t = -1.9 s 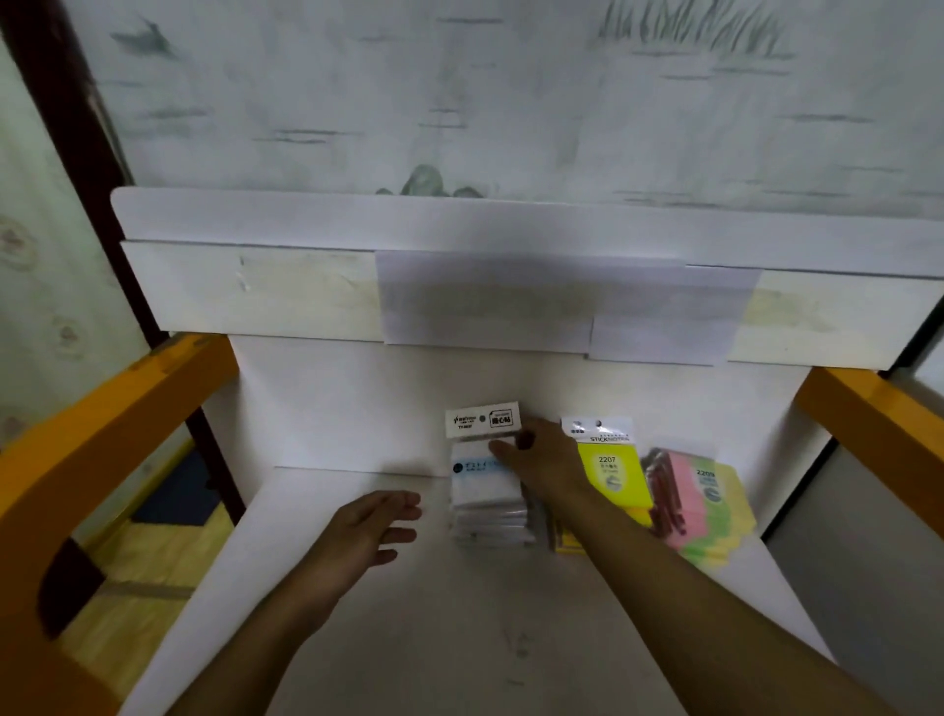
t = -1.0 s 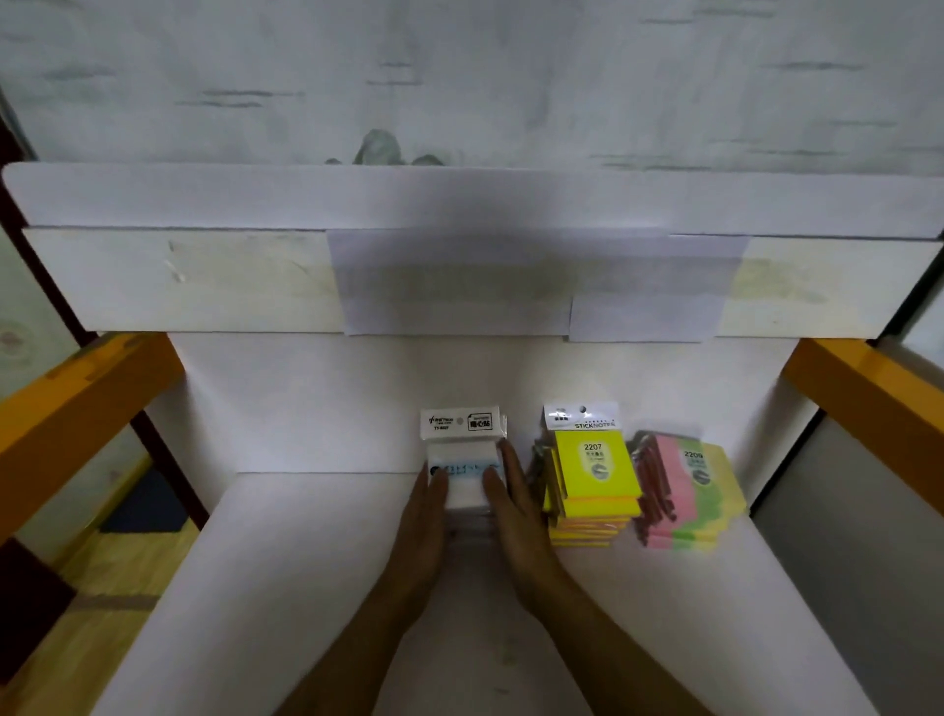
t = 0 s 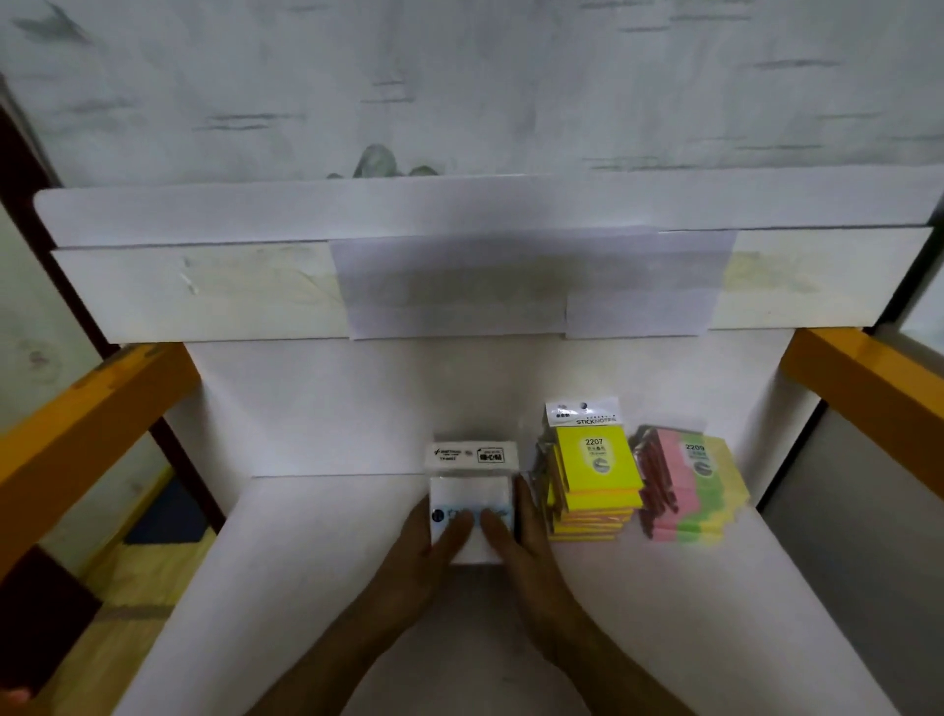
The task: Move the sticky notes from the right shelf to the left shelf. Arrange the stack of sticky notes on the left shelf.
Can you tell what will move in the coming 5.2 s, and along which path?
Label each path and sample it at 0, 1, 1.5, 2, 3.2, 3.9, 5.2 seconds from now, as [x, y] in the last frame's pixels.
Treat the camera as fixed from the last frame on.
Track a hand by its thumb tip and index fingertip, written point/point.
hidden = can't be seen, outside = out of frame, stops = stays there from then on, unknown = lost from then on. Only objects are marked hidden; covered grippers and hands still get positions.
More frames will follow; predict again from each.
stack of white sticky note packs: [472, 506] [470, 553] [471, 547] [439, 549] [380, 565] [268, 579] [291, 579]
left hand: [469, 519]/[468, 491] [486, 639]/[452, 531] [489, 623]/[456, 516] [450, 557]/[446, 544] [359, 549]/[365, 536] [229, 564]/[263, 563] [582, 463]/[555, 449]

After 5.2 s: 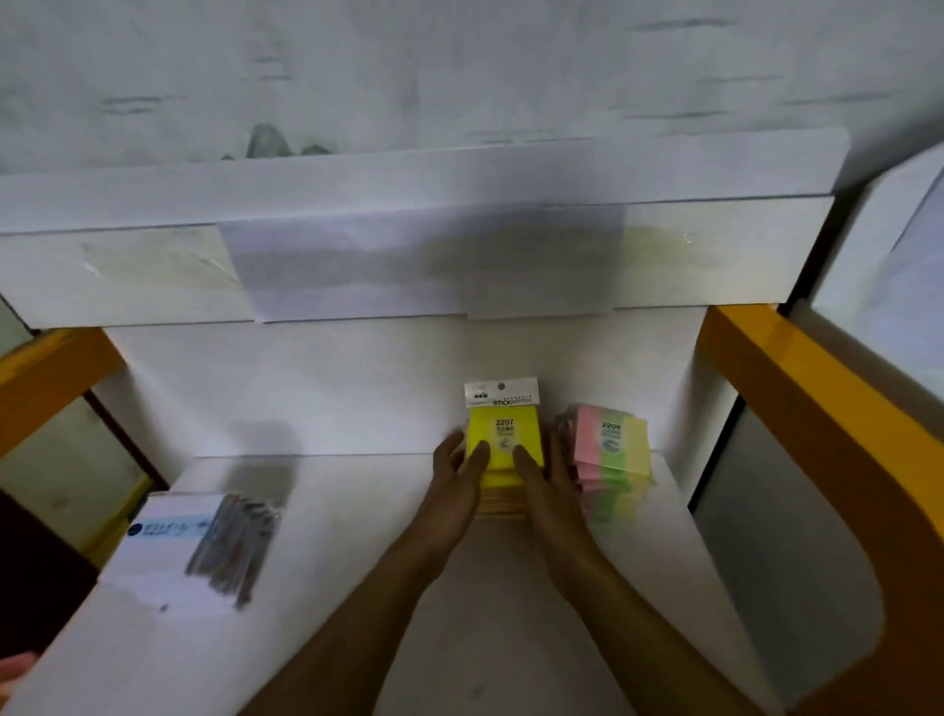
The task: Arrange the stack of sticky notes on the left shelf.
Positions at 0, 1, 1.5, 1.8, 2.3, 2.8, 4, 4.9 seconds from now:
stack of yellow sticky note packs: [503, 452] [448, 484] [444, 530] [443, 542] [441, 562] [447, 563] [433, 576] [421, 555]
left hand: [487, 444]/[471, 430] [439, 441]/[457, 483] [461, 556]/[432, 494] unknown
right hand: [515, 446]/[541, 416] [455, 451]/[445, 462] [444, 549]/[473, 488] unknown

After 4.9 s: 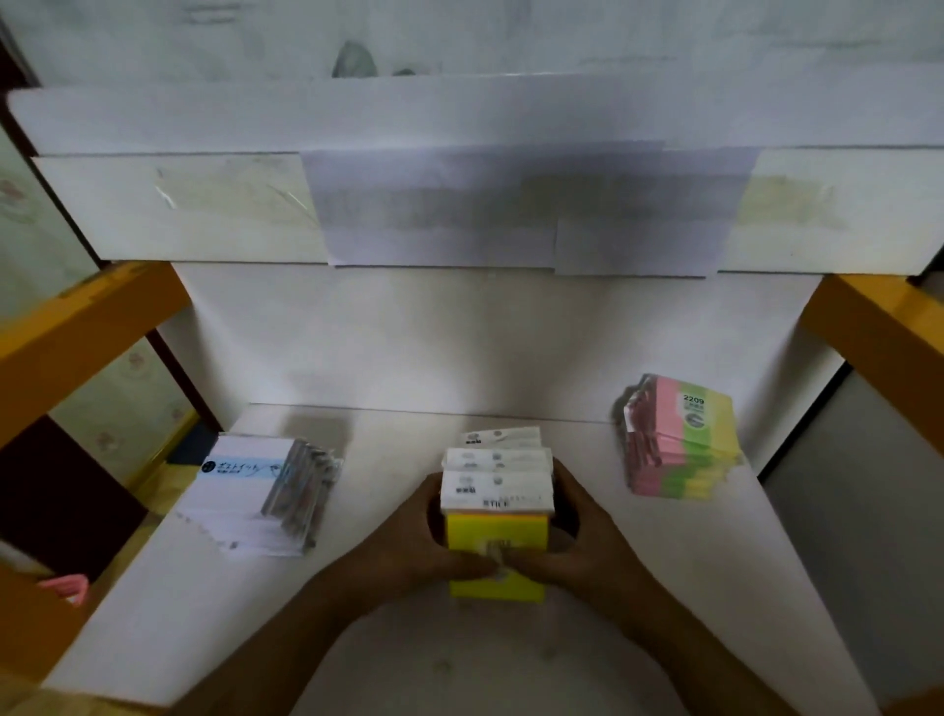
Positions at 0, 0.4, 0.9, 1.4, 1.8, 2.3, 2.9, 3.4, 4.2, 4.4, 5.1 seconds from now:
stack of yellow sticky note packs: [497, 514] [454, 474] [451, 483] [461, 495] [455, 492] [455, 493] [452, 487] [451, 492] [446, 487] [444, 495] [444, 495]
left hand: [489, 568]/[492, 477] [450, 463]/[458, 465] [447, 464]/[454, 471] [444, 466]/[436, 448] [429, 466]/[428, 439] [425, 479]/[461, 467] [446, 514]/[433, 466] [465, 567]/[477, 591] [509, 557]/[528, 530] [523, 600]/[547, 586] [688, 384]/[699, 424]
right hand: [496, 558]/[515, 458] [460, 446]/[459, 452] [459, 446]/[454, 454] [480, 455]/[502, 447] [475, 474]/[504, 432] [474, 481]/[496, 445] [435, 517]/[497, 447] [532, 405]/[497, 405] [470, 428]/[445, 430] [493, 430]/[485, 404] [727, 401]/[684, 411]

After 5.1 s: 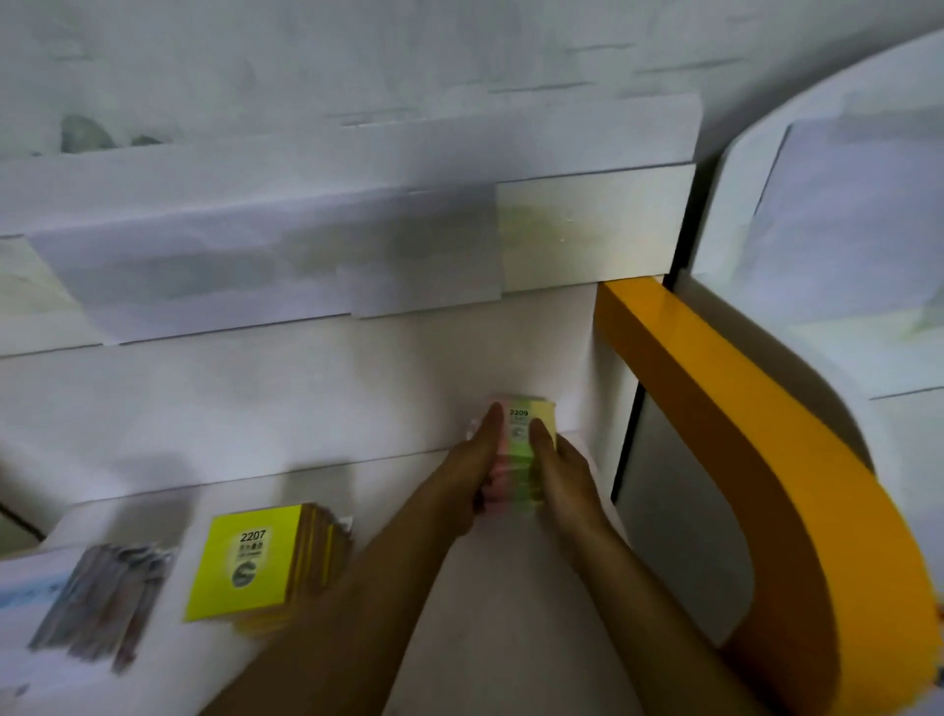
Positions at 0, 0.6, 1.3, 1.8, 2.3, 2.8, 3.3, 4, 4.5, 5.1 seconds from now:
stack of pink, green and yellow striped sticky note packs: [516, 447] [522, 494] [511, 544] [503, 555] [499, 547] [483, 522] [480, 526] [483, 527] stops
left hand: [502, 402]/[526, 437] [517, 492]/[510, 464] [519, 619]/[465, 489] [535, 658]/[479, 517] [517, 634]/[471, 515] [496, 509]/[489, 533] [447, 524]/[445, 506] [444, 531]/[444, 489] [448, 525]/[467, 495] [448, 568]/[431, 512]
right hand: [536, 413]/[521, 424] [522, 491]/[545, 457] [482, 606]/[512, 517] [506, 550]/[511, 504] [507, 518]/[507, 500] [492, 490]/[489, 499] [497, 508]/[505, 474] [524, 517]/[520, 476] [524, 523]/[518, 479] [530, 519]/[545, 461]

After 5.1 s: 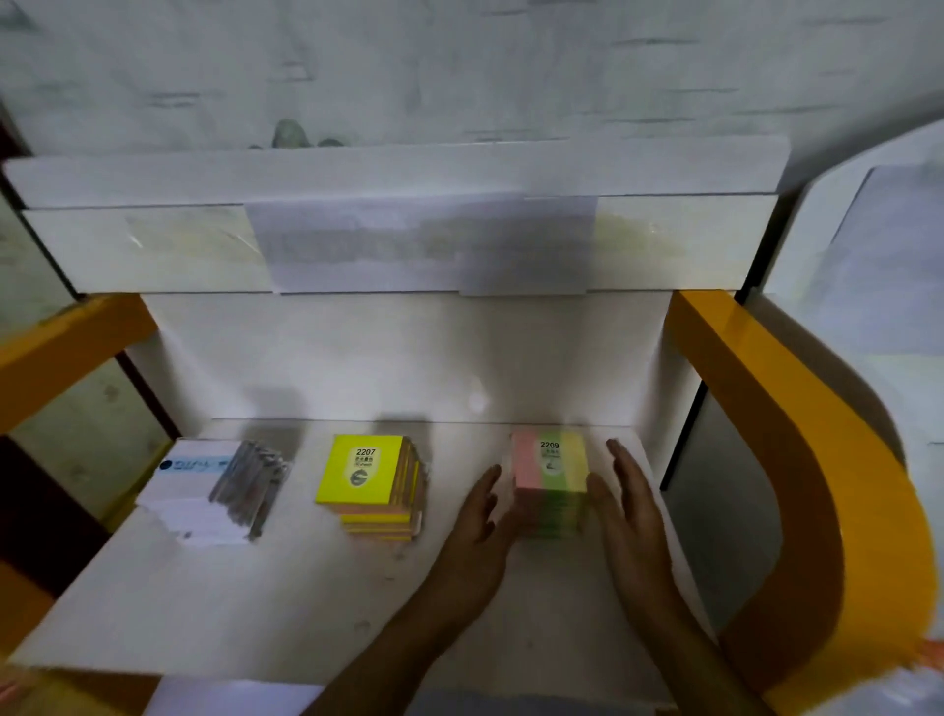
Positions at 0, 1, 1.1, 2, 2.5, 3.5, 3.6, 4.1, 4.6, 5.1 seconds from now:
stack of yellow sticky note packs: [372, 484] [369, 479] [371, 478] [366, 484] [366, 484] [359, 531] [360, 528] [363, 519] [381, 468] [375, 477]
left hand: [518, 499]/[507, 457] [349, 500]/[351, 464] [354, 499]/[347, 463] [336, 505]/[340, 469] [366, 480]/[382, 467] [357, 611]/[355, 476] [364, 592]/[361, 472] [361, 557]/[372, 478] [382, 464]/[393, 481] [343, 459]/[356, 451]
right hand: [591, 473]/[608, 432] [377, 485]/[397, 444] [379, 485]/[401, 440] [383, 475]/[426, 448] [367, 474]/[402, 448] [362, 611]/[416, 463] [363, 607]/[411, 464] [354, 543]/[382, 477] [373, 444]/[387, 482] [392, 465]/[409, 450]

